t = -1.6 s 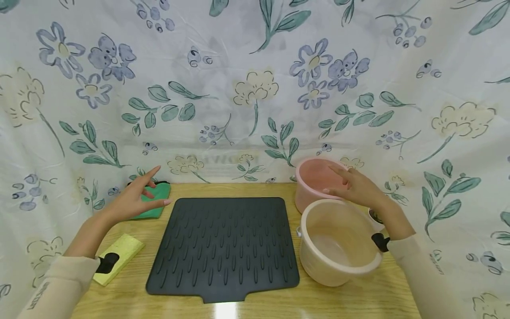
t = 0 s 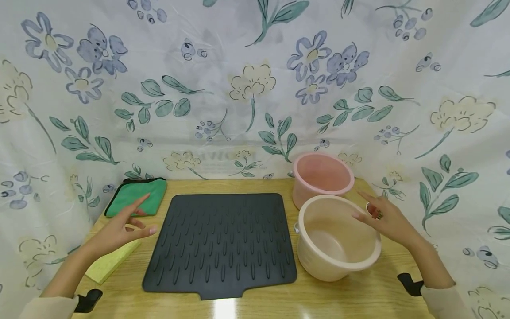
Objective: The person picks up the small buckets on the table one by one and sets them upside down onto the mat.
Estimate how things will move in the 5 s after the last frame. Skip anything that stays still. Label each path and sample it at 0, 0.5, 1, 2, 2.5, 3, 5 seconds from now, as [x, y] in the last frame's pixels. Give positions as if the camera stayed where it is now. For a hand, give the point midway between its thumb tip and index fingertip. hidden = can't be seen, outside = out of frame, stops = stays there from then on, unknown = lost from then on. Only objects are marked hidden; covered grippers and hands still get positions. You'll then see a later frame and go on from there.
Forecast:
left hand: [145, 209] [143, 219] [143, 228] [148, 252] [149, 259] stops
right hand: [351, 203] [361, 210] [367, 215] [364, 225] [365, 226] [366, 229] unknown

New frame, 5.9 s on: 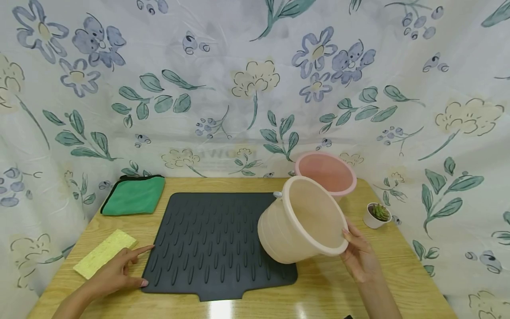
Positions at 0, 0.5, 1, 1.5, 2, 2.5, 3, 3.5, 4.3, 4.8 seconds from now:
cream plastic bucket: [304, 220] [295, 218] [288, 218] [282, 214] [273, 212] [269, 212] [264, 212] [260, 209] [254, 208] [253, 210]
left hand: [146, 262] [146, 262] [146, 262] [146, 262] [147, 257] [150, 244] [159, 230] [168, 224] [179, 214] [192, 206]
right hand: [337, 223] [330, 223] [322, 223] [316, 221] [307, 220] [302, 222] [299, 224] [294, 223] [287, 224] [284, 228]

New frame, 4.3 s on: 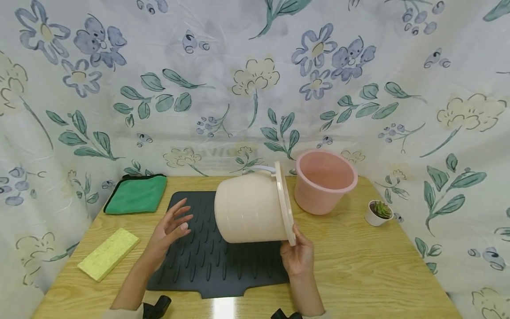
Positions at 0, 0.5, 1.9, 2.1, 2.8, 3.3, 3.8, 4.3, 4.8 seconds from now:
cream plastic bucket: [255, 206] [254, 208] [251, 211] [249, 212] [242, 216] [243, 217] [245, 218] [233, 207] [214, 201]
left hand: [180, 212] [193, 204] [204, 194] [204, 193] [206, 194] [206, 198] [207, 205] [208, 212] [204, 214]
right hand: [287, 222] [284, 225] [275, 239] [274, 240] [268, 243] [267, 243] [271, 240] [263, 231] [277, 222]

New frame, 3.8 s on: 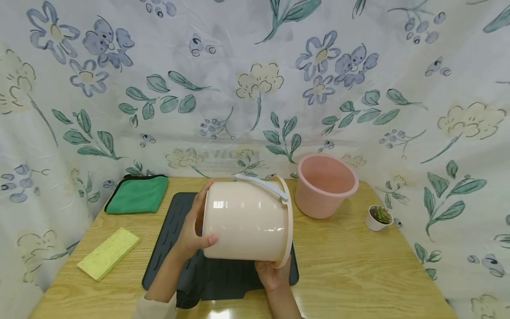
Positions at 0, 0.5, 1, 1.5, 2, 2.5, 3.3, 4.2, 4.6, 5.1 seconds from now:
cream plastic bucket: [248, 220] [237, 208] [218, 202] [206, 211] [189, 217] [180, 221] [175, 224] [180, 222] [182, 220] [185, 219]
left hand: [211, 206] [212, 212] [208, 214] [199, 222] [186, 224] [180, 227] [183, 226] [191, 216] [193, 210] [194, 204]
right hand: [272, 242] [265, 233] [278, 224] [293, 221] [311, 218] [332, 211] [357, 198] [354, 190] stops

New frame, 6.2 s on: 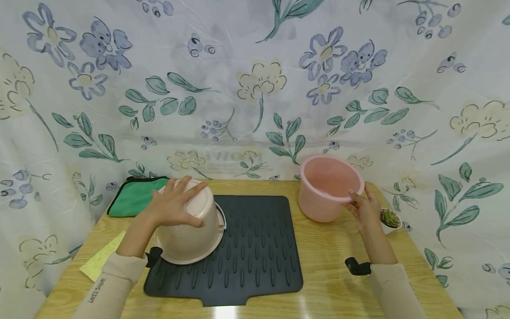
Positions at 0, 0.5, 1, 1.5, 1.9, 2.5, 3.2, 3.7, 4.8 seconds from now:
pink plastic bucket: [330, 188] [330, 189] [334, 189] [334, 190] [330, 192] [327, 196] [321, 202] [315, 205] [310, 211]
right hand: [353, 187] [354, 186] [361, 191] [361, 195] [361, 203] [359, 210] [352, 220] [345, 227] [334, 241]

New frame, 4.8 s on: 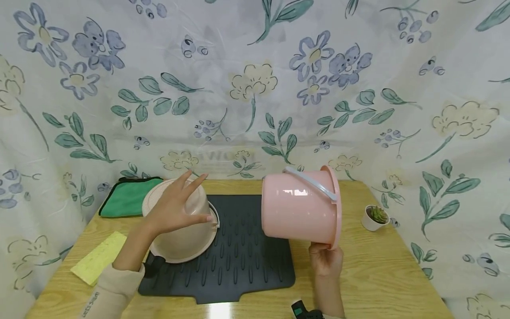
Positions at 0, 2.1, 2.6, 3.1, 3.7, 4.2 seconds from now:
pink plastic bucket: [301, 207] hidden [283, 221] [278, 219] [263, 214] [257, 214]
left hand: [203, 195] [241, 217] [241, 216] [241, 219] stops

